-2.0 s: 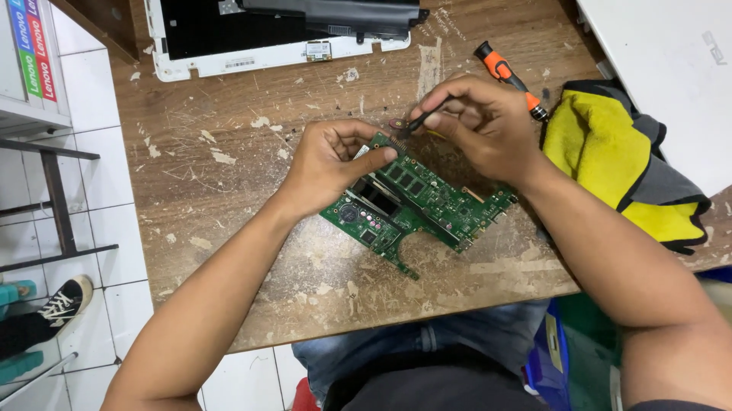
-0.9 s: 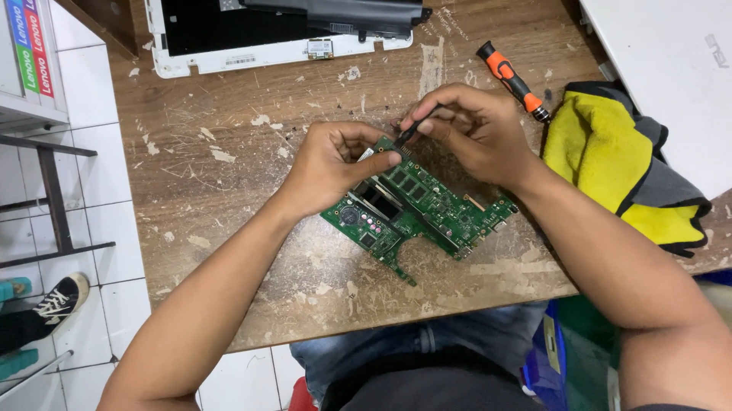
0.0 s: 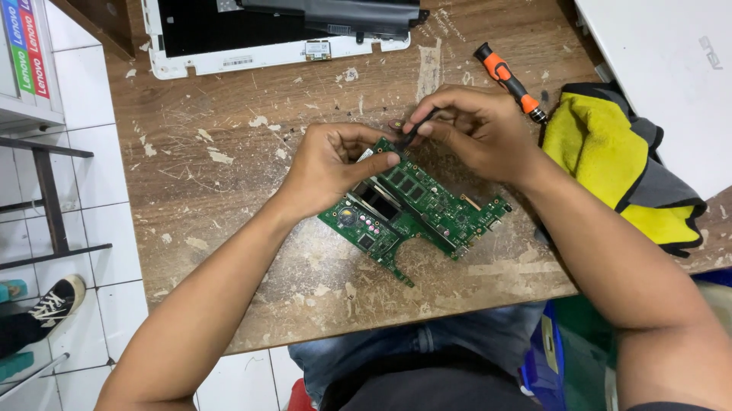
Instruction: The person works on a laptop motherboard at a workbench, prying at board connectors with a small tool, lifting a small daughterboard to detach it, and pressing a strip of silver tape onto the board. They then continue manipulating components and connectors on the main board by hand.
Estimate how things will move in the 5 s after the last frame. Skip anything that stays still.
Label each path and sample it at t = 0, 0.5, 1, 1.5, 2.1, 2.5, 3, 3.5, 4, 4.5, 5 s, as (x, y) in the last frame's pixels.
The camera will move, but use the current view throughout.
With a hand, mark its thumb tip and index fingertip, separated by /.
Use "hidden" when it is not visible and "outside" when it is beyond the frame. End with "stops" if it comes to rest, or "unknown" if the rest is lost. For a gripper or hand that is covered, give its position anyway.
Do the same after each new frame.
small black pry tool: (416, 130) (424, 128) (426, 122) (419, 123) (420, 130) (423, 115) (416, 121) (426, 114) (423, 116) (421, 116) (418, 122)
right hand: (412, 123)/(408, 117) (417, 121)/(413, 117) (420, 121)/(417, 114) (418, 125)/(414, 120) (423, 123)/(419, 117) (421, 117)/(418, 110) (416, 121)/(413, 113) (424, 115)/(421, 104) (420, 119)/(416, 111) (420, 116)/(416, 105) (414, 125)/(410, 111)

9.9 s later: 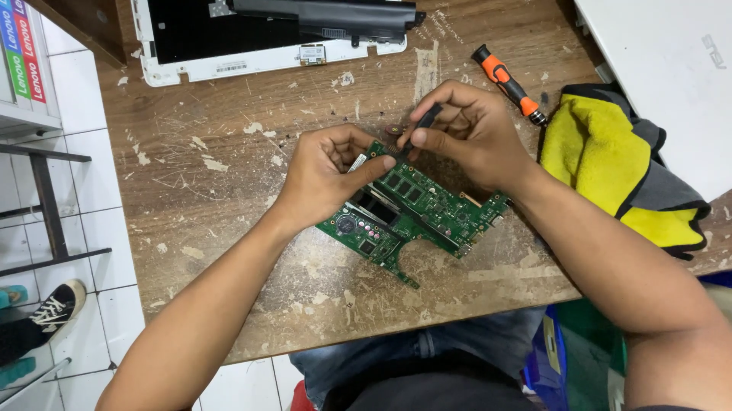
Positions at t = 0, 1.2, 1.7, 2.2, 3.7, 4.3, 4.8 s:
small black pry tool: (420, 130) (421, 132) (421, 127) (422, 128) (421, 135) (419, 163) (419, 163)
left hand: (398, 162)/(392, 148) (393, 168)/(387, 158) (392, 167)/(387, 155) (391, 165)/(385, 155) (393, 162)/(387, 149) (383, 149)/(375, 149) (375, 145)/(368, 144)
right hand: (411, 138)/(412, 117) (411, 143)/(412, 127) (414, 136)/(412, 122) (417, 134)/(416, 121) (408, 139)/(411, 126) (518, 137)/(517, 113) (529, 195)/(540, 183)

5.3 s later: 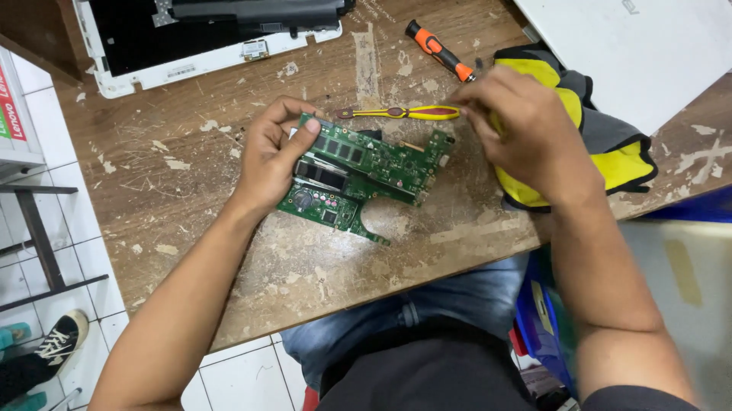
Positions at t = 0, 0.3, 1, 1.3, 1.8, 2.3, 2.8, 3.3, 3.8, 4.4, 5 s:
green laptop motherboard: (358, 179) (356, 183) (344, 176) (343, 183) (340, 185) (333, 194) (334, 194) (341, 180) (333, 155) (332, 167) (329, 172)
small black pry tool: (365, 136) (361, 135) (359, 115) (356, 114) (356, 126) (369, 120) (361, 121) (365, 112) (390, 73) (398, 67) (375, 87)
left hand: (309, 119)/(312, 109) (320, 127)/(329, 109) (322, 128)/(336, 115) (326, 139)/(335, 125) (327, 138)/(338, 126) (327, 147)/(337, 135) (335, 151)/(342, 124) (330, 140)/(329, 101) (304, 123)/(302, 104) (299, 146)/(289, 144) (237, 145)/(232, 103)
right hand: (460, 109)/(457, 105) (394, 146)/(393, 135) (360, 117)/(355, 116) (349, 125)/(343, 117) (348, 143)/(340, 122) (351, 136)/(349, 127) (343, 132)/(344, 128) (348, 121)/(345, 117) (375, 73)/(375, 71) (385, 67)/(381, 66) (356, 93)/(351, 84)

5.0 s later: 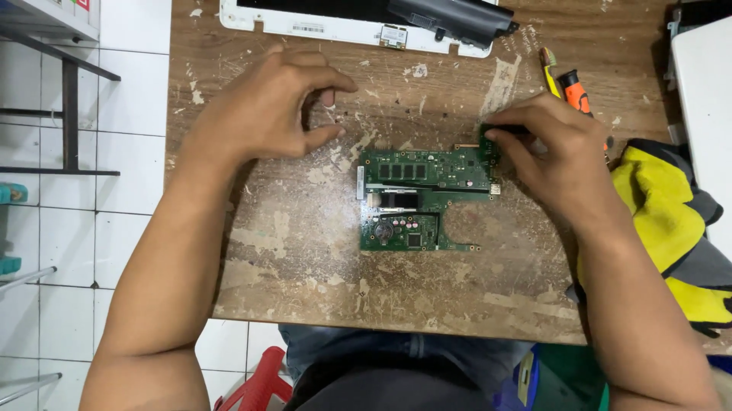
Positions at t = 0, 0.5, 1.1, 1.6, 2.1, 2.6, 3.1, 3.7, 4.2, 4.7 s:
small black pry tool: (504, 129) (506, 129) (521, 115) (515, 112) (520, 113) stops
orange and black screwdriver: (581, 105) (581, 105) (581, 105) (581, 105) (581, 105) (581, 105) (668, 89) (575, 126) (537, 132) (511, 123)
left hand: (342, 131)/(355, 88) (364, 123)/(360, 113) (360, 120)/(353, 108) (381, 150)/(392, 130) (394, 137)/(396, 128) (384, 142)/(444, 119) (392, 142)/(440, 124) (424, 176)/(450, 129) (399, 127)/(414, 113) (389, 123)/(383, 120)
right hand: (489, 131)/(490, 121) (489, 129)/(488, 125) (508, 115)/(514, 106) (482, 137)/(485, 125) (532, 115)/(535, 119) (611, 117)/(621, 119) (620, 126)/(620, 119) (547, 157)/(548, 139) (526, 151)/(529, 124) (462, 184)/(465, 155)

